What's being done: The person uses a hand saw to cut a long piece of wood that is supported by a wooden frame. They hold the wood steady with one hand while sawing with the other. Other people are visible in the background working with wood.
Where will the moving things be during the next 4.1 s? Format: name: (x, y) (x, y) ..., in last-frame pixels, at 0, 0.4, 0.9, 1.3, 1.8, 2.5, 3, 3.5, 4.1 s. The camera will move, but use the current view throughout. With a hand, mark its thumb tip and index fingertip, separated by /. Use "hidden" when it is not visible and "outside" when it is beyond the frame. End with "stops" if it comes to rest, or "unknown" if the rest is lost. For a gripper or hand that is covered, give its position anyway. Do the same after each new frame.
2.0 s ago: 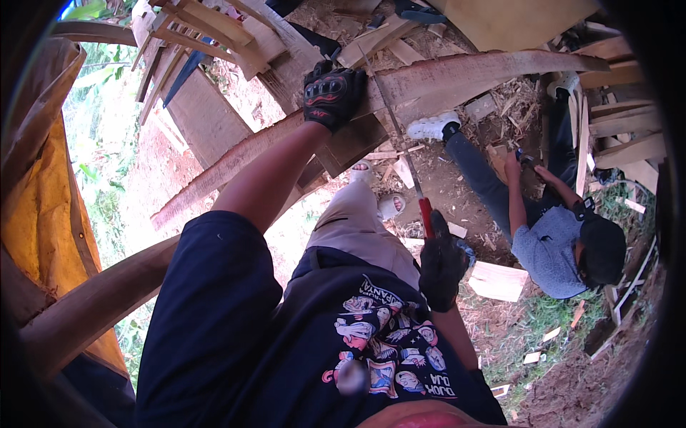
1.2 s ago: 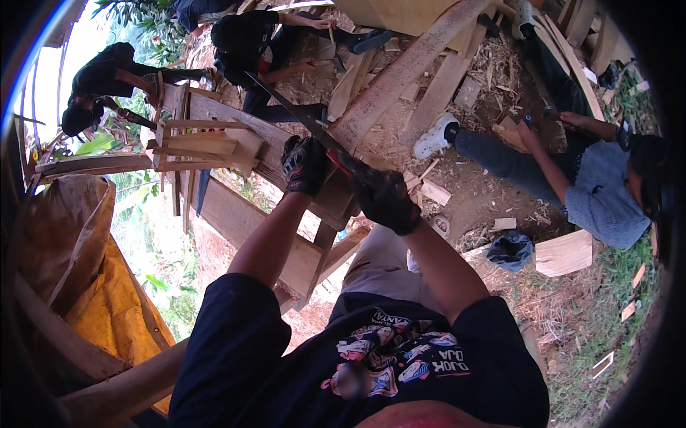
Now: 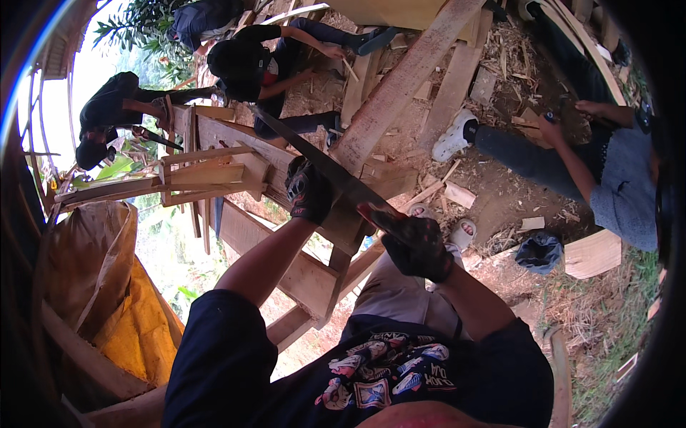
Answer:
hand saw with red handle: (338, 177) (379, 210) (341, 180) (306, 144) (307, 150) (301, 145) (296, 139) (329, 166) (383, 206)
left hand: (332, 174)/(326, 168) (324, 174)/(321, 168) (325, 177)/(322, 171) (326, 181)/(319, 173) (324, 178)/(317, 170) (328, 183)/(320, 177) (320, 178)/(316, 170) (325, 177)/(320, 168) (323, 160)/(321, 165)
right hand: (387, 238)/(372, 215) (421, 271)/(416, 245) (391, 239)/(384, 211) (355, 214)/(343, 187) (353, 215)/(345, 187) (347, 200)/(335, 179) (339, 200)/(328, 172) (370, 230)/(361, 203) (427, 275)/(422, 241)

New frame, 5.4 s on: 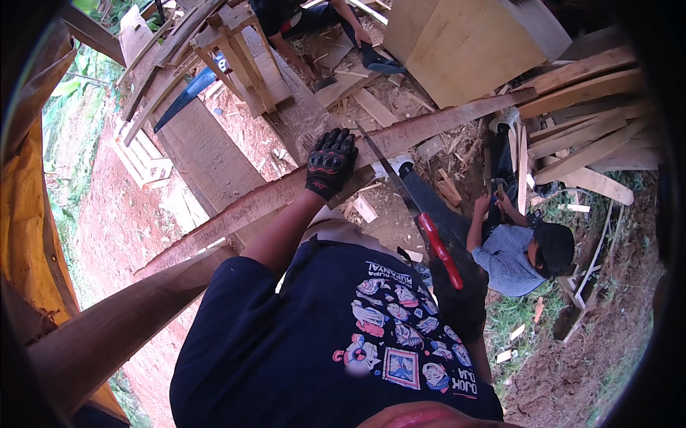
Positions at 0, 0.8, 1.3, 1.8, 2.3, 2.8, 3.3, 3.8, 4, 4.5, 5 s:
hand saw with red handle: (407, 195) (405, 207) (412, 204) (405, 210) (404, 160) (387, 184) (396, 200) (400, 203) (403, 203) (407, 199) (401, 198)
long tapered wooden plank: (367, 149) (365, 159) (378, 170) (366, 173) stops
left hand: (353, 152)/(351, 137) (356, 165)/(351, 142) (363, 181)/(363, 157) (327, 210)/(345, 183) (329, 204)/(347, 184) stops
right hand: (431, 267)/(441, 237) (421, 260)/(428, 232) (420, 266)/(430, 239) (413, 262)/(426, 234) (422, 202)/(430, 174) (405, 236)/(413, 217) (409, 258)/(414, 234) (410, 261)/(423, 233) (412, 263)/(424, 235) (420, 258)/(426, 234) (424, 252)/(429, 232)

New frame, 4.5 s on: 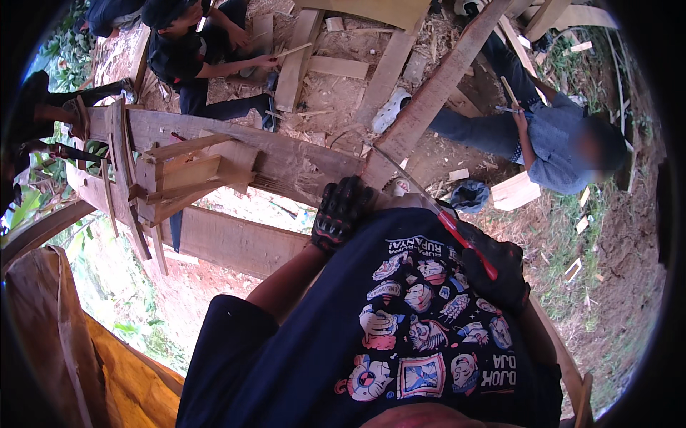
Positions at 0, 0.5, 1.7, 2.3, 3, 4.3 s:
hand saw with red handle: (428, 196) (422, 198) (446, 198) (469, 261) (281, 208) (267, 196)
long tapered wooden plank: (381, 165) (378, 163) (372, 151) (374, 156) (373, 170) (383, 164)
left hand: (367, 215)/(370, 189) (364, 216)/(368, 190) (358, 202)/(358, 179) (371, 198)/(361, 171) (376, 199)/(364, 176) (374, 210)/(361, 187)
right hand: (464, 258)/(461, 234) (466, 250)/(463, 232) (474, 224)/(469, 207) (513, 272)/(514, 247) (294, 146)/(293, 135) (391, 100)/(406, 100)

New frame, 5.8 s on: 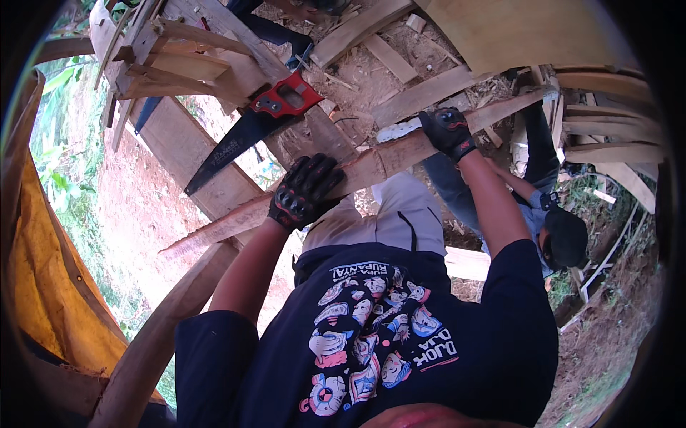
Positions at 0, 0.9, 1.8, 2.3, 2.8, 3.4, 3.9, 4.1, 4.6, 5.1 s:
long tapered wooden plank: (373, 165) (382, 178) (379, 159) (370, 149) (369, 152) (360, 158) (357, 163) (356, 164) (354, 174) (354, 162)
left hand: (337, 200)/(341, 172) (344, 201)/(352, 179) (340, 192)/(345, 169) (329, 188)/(321, 169) (313, 176)/(310, 168) (301, 151)/(291, 159) (300, 163)/(297, 155) (301, 162)/(294, 169) (301, 170)/(295, 178) (299, 169)/(297, 160)
right hand: (422, 117)/(432, 124) (456, 133)/(472, 147) (436, 152)/(432, 118) (450, 141)/(435, 119) (453, 136)/(450, 129) (434, 132)/(428, 124) (411, 118)/(429, 121) (411, 122)/(424, 124) (415, 129)/(423, 133) (415, 113)/(422, 114)

